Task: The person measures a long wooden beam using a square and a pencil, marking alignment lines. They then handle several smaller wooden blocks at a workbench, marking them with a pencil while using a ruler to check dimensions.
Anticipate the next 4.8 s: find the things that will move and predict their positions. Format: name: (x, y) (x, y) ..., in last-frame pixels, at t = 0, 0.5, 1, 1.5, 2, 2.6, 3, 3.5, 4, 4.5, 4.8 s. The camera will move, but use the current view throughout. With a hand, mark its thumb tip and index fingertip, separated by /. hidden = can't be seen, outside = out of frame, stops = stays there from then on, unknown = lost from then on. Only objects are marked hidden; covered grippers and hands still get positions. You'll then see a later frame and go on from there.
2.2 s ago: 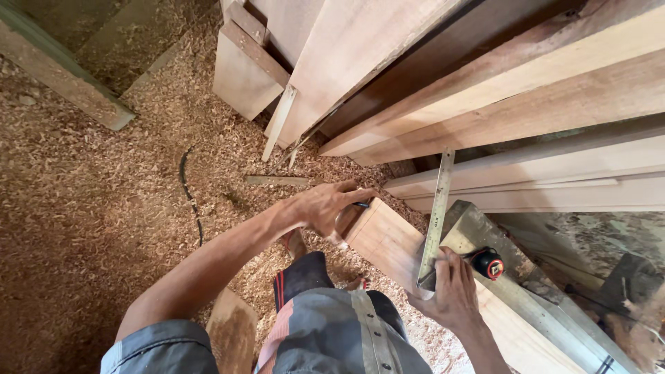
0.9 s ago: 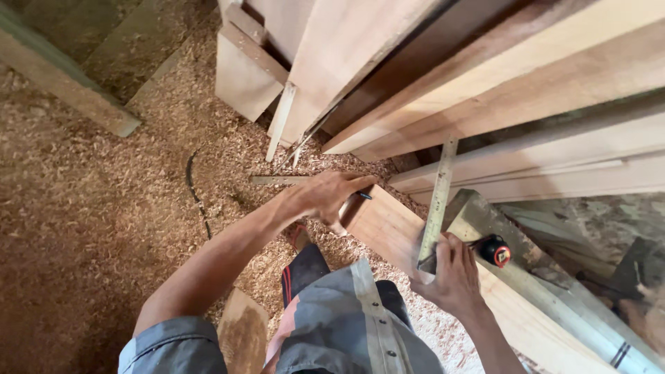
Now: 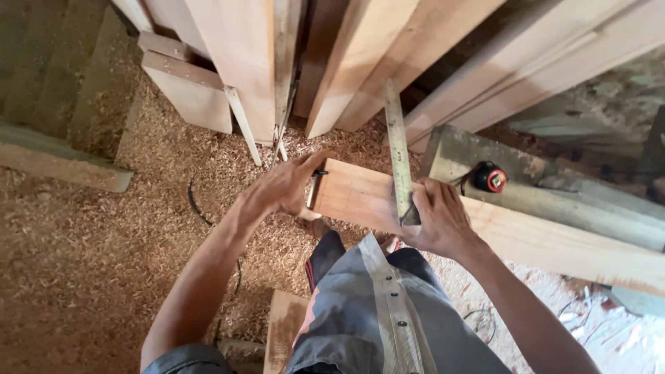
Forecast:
metal try square: (400, 161) (390, 156) (387, 151) (381, 163) (452, 192) (502, 294) outside (589, 372) (635, 347) (663, 341) outside
black pencil: (320, 172) (308, 171) (307, 165) (300, 168) (311, 199) (444, 296) (503, 339) (596, 344) outside outside outside
long wooden beam: (509, 234) (505, 228) (502, 221) (520, 225) outside stops
left hand: (310, 216)/(331, 154) (306, 220)/(325, 145) (306, 216)/(322, 146) (312, 224)/(315, 139) (336, 201)/(327, 172) (463, 233)/(472, 207) (506, 350)/(505, 333) (599, 352)/(595, 341) outside (654, 306)/outside (653, 304)/outside
right hand: (400, 231)/(413, 189) (395, 229)/(409, 189) (397, 225)/(407, 182) (381, 232)/(399, 188) (416, 252)/(452, 236) (482, 326)/(491, 330) outside (574, 367)/outside (631, 340)/(628, 341) (663, 334)/(649, 330) outside/(664, 322)

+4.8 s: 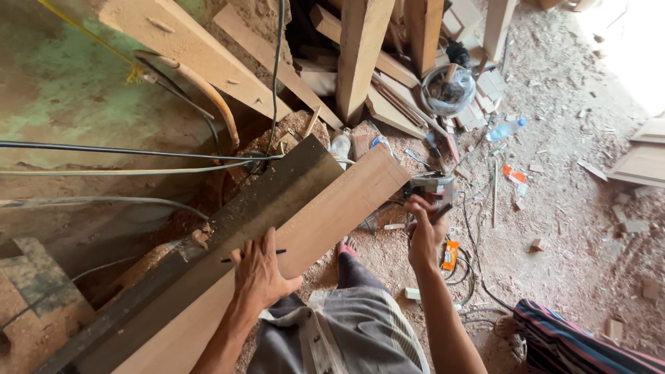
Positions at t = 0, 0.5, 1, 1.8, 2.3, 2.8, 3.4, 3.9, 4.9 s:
metal try square: (442, 203) (439, 181) (449, 188) (452, 190) (448, 191) (427, 211) (328, 292) (345, 312) (361, 225)
black pencil: (253, 256) (255, 254) (256, 251) (257, 251) (260, 250) (285, 259) (311, 312) (364, 325) (416, 274)
left hand: (300, 285)/(269, 225) (299, 284)/(273, 235) (298, 287)/(275, 229) (301, 286)/(273, 227) (300, 278)/(272, 217) (319, 250)/(299, 223) (320, 310)/(338, 312) (354, 331)/(352, 307) (355, 230)/(350, 223)
right hand: (414, 205)/(419, 201) (413, 193)/(419, 193) (423, 193)/(429, 187) (426, 198)/(433, 196) (422, 199)/(427, 201) (416, 212)/(411, 221) (345, 308)/(340, 311) (365, 340)/(358, 319) (409, 276)/(407, 272)

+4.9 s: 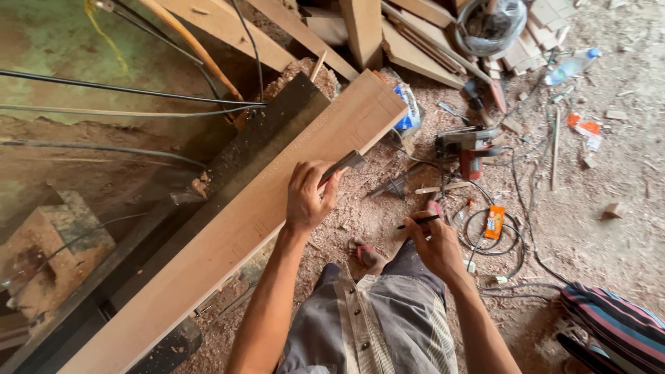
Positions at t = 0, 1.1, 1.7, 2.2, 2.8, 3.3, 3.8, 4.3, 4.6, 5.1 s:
metal try square: (344, 166) (344, 164) (344, 164) (345, 164) (348, 163) (349, 162) (349, 161) (370, 145) (375, 143) (377, 146)
black pencil: (419, 221) (408, 178) (392, 166) (417, 165) (415, 175) (390, 166) (417, 163) (430, 180) (433, 177) (421, 161)
left hand: (338, 172)/(333, 166) (339, 173)/(330, 168) (339, 172)/(331, 168) (338, 172)/(330, 167) (341, 172)/(333, 165) (342, 171)/(334, 164) (339, 171)/(331, 163) (362, 157)/(354, 144) stops
right hand: (409, 223)/(411, 221) (407, 173)/(398, 172) (393, 157)/(383, 158) (422, 158)/(410, 156) (418, 170)/(407, 168) (394, 159)/(382, 159) (419, 158)/(406, 156) (434, 173)/(422, 171) (437, 171)/(424, 169) (426, 158)/(412, 155)

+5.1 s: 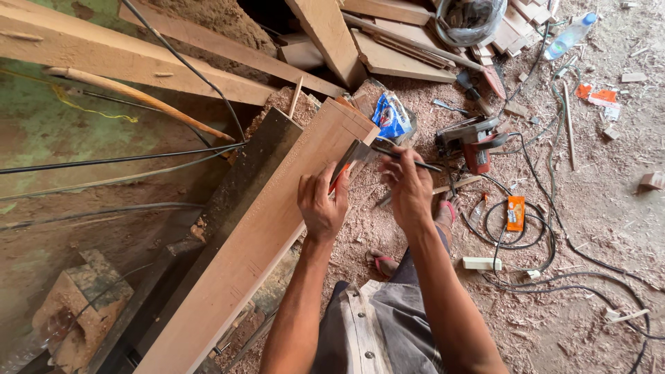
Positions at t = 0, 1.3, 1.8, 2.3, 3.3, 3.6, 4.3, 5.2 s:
metal try square: (352, 157) (353, 153) (352, 154) (353, 155) (358, 315) (368, 353) outside (241, 324)
black pencil: (407, 159) (423, 167) (402, 155) (406, 160) (452, 237) (438, 249) (387, 321) (324, 312)
left hand: (344, 171)/(333, 163) (346, 168)/(331, 160) (346, 169)/(332, 161) (345, 168)/(332, 161) (354, 324)/(345, 321) (364, 366)/(355, 363) outside (241, 330)/(236, 328)
right hand: (411, 155)/(397, 155) (426, 160)/(413, 160) (405, 151)/(391, 148) (397, 148)/(383, 151) (451, 233)/(442, 239) (428, 253)/(429, 268) (385, 334)/(390, 330) (316, 322)/(321, 330)

